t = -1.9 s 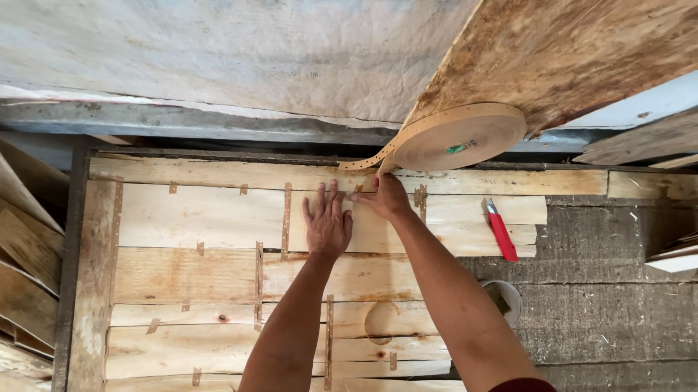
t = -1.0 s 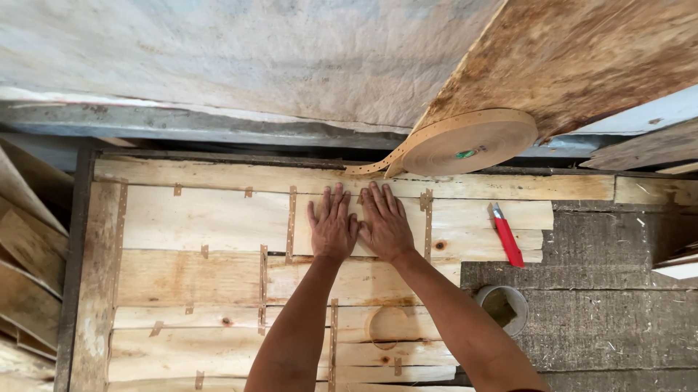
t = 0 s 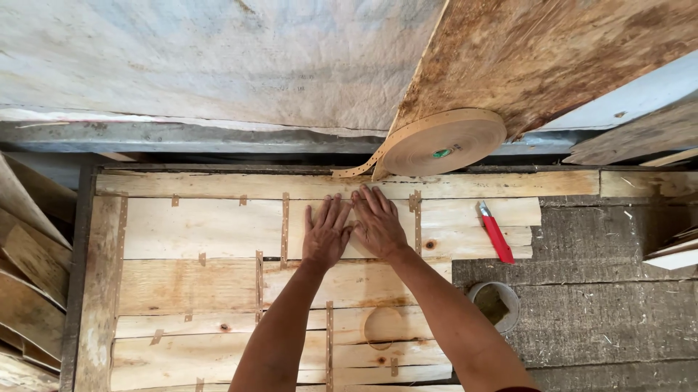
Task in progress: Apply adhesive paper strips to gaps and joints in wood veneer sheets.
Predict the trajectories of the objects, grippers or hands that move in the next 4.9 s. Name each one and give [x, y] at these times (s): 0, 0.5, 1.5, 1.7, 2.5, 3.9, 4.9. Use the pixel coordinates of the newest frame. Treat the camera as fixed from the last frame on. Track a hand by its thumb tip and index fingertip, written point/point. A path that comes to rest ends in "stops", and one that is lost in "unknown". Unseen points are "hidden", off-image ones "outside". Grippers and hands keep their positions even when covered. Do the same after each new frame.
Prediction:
left hand: [352, 228]/[349, 200] [353, 227]/[350, 199] [353, 225]/[349, 203] [355, 208]/[341, 197] [353, 204]/[316, 178] [360, 207]/[322, 178] [358, 210]/[324, 180]
right hand: [356, 224]/[357, 193] [354, 223]/[359, 190] [352, 198]/[373, 200] [354, 202]/[373, 202] [349, 197]/[370, 203] [353, 201]/[373, 198] [349, 201]/[374, 205]

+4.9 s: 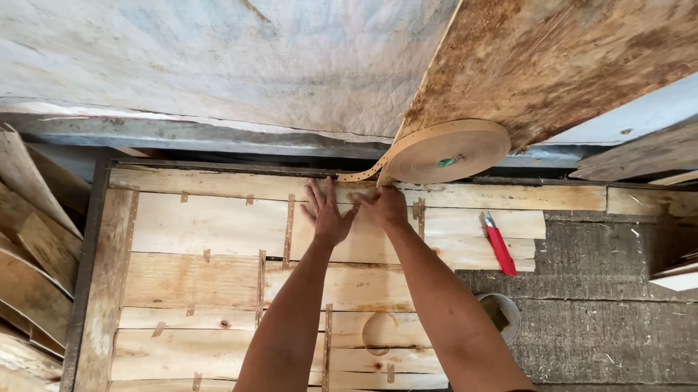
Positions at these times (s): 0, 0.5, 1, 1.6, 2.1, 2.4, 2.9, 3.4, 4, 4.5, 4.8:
left hand: [359, 209]/[327, 176] [358, 204]/[328, 175] [359, 206]/[321, 176] [347, 212]/[339, 184] [344, 213]/[340, 188] [341, 212]/[340, 186] [326, 220]/[298, 195] [325, 219]/[298, 195] [355, 223]/[353, 196] [361, 224]/[355, 195] [362, 222]/[356, 194]
right hand: [351, 198]/[375, 204] [354, 196]/[373, 203] [367, 230]/[364, 200] [353, 231]/[359, 199] [350, 233]/[356, 199] [348, 230]/[356, 199] [347, 235]/[356, 200] [341, 231]/[359, 196] [361, 226]/[367, 191] [406, 226]/[426, 198] [396, 228]/[419, 199]

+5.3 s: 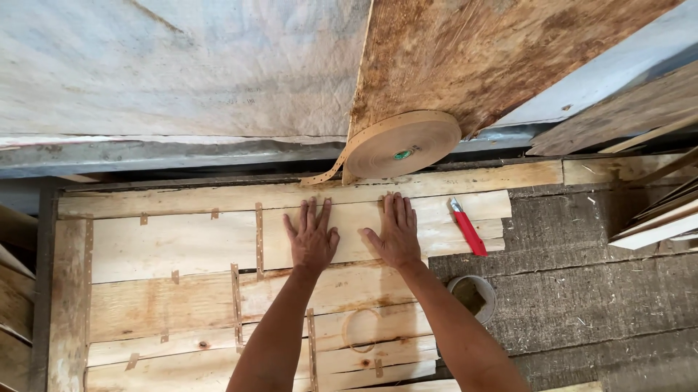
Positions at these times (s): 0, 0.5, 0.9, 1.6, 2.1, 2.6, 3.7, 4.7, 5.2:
left hand: [334, 229]/[326, 200] [334, 232]/[325, 202] [339, 230]/[329, 201] [344, 232]/[335, 201] [336, 212]/[326, 209] [335, 201]/[324, 206] [340, 210]/[323, 209] [340, 217]/[322, 209] [339, 217]/[323, 209]
right hand: [363, 230]/[392, 195] [400, 198]/[400, 197] [388, 207]/[405, 201] [390, 203]/[408, 199] [392, 205]/[414, 204] [392, 201]/[413, 202] [393, 205]/[412, 203] [397, 221]/[414, 202] [397, 210]/[417, 204]

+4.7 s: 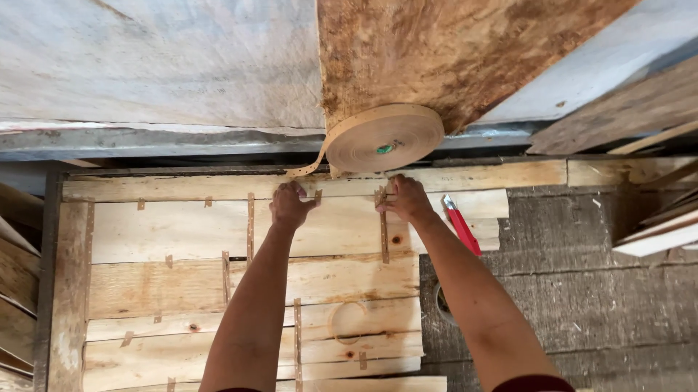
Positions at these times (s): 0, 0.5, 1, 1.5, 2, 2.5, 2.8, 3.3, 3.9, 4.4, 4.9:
left hand: [319, 205]/[302, 196] [319, 204]/[303, 196] [323, 194]/[303, 198] [318, 194]/[305, 200] [321, 188]/[305, 198] [296, 200]/[301, 194] [306, 211]/[300, 185] stops
right hand: [377, 211]/[396, 192] [377, 200]/[398, 195] [375, 194]/[392, 190] [376, 194]/[397, 196] [375, 193]/[394, 193] [381, 188]/[393, 193] [392, 183]/[392, 184] [311, 221]/[310, 190] stops

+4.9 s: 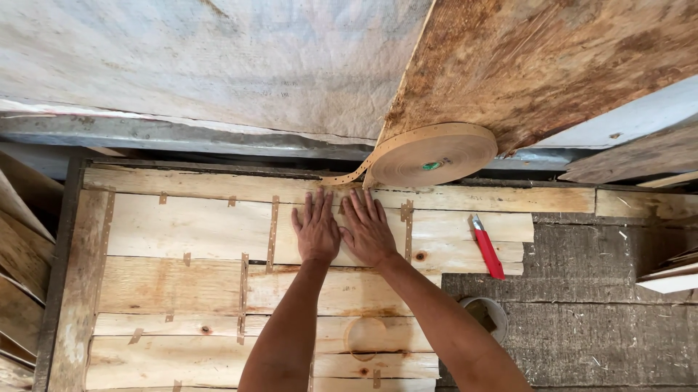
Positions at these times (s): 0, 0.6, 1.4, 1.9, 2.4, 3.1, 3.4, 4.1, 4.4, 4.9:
left hand: [332, 220]/[329, 193] [334, 217]/[327, 192] [354, 225]/[346, 196] [358, 226]/[343, 194] [358, 226]/[344, 195] [357, 227]/[336, 195] [357, 228]/[336, 196] [356, 229]/[335, 197] [354, 231]/[335, 197] [352, 235]/[335, 200]
right hand: [341, 229]/[345, 197] [339, 236]/[338, 202] [384, 226]/[410, 199] [388, 227]/[411, 199] [391, 229]/[413, 199] [392, 245]/[414, 214] [369, 231]/[373, 204] [362, 221]/[353, 194] [355, 225]/[350, 195] [346, 226]/[350, 192]

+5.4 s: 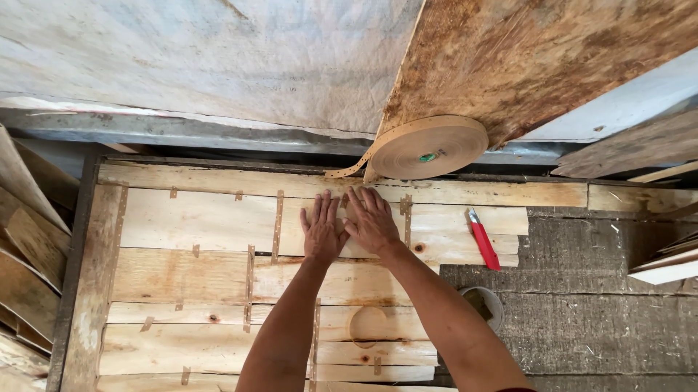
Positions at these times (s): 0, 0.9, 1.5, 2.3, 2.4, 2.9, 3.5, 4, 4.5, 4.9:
curled brown paper tape strip: [357, 321] [357, 321] [357, 321] [357, 321] [357, 321] [414, 347] [452, 357] [491, 323] [482, 307] [476, 315]
left hand: [350, 224]/[335, 197] [336, 228]/[330, 202] [346, 325]/[320, 293] [351, 336]/[343, 316] [354, 336]/[347, 316] [407, 344]/[402, 341] [442, 361]/[435, 355] [471, 337]/[462, 342] [468, 319]/[456, 321] [460, 328]/[453, 336]
right hand: [344, 223]/[348, 191] [363, 220]/[359, 194] [378, 318]/[375, 291] [403, 344]/[411, 343] [412, 345]/[423, 348] [422, 342]/[421, 327] [458, 349]/[452, 341] [492, 316]/[502, 301] [464, 307]/[490, 295] [469, 303]/[489, 300]

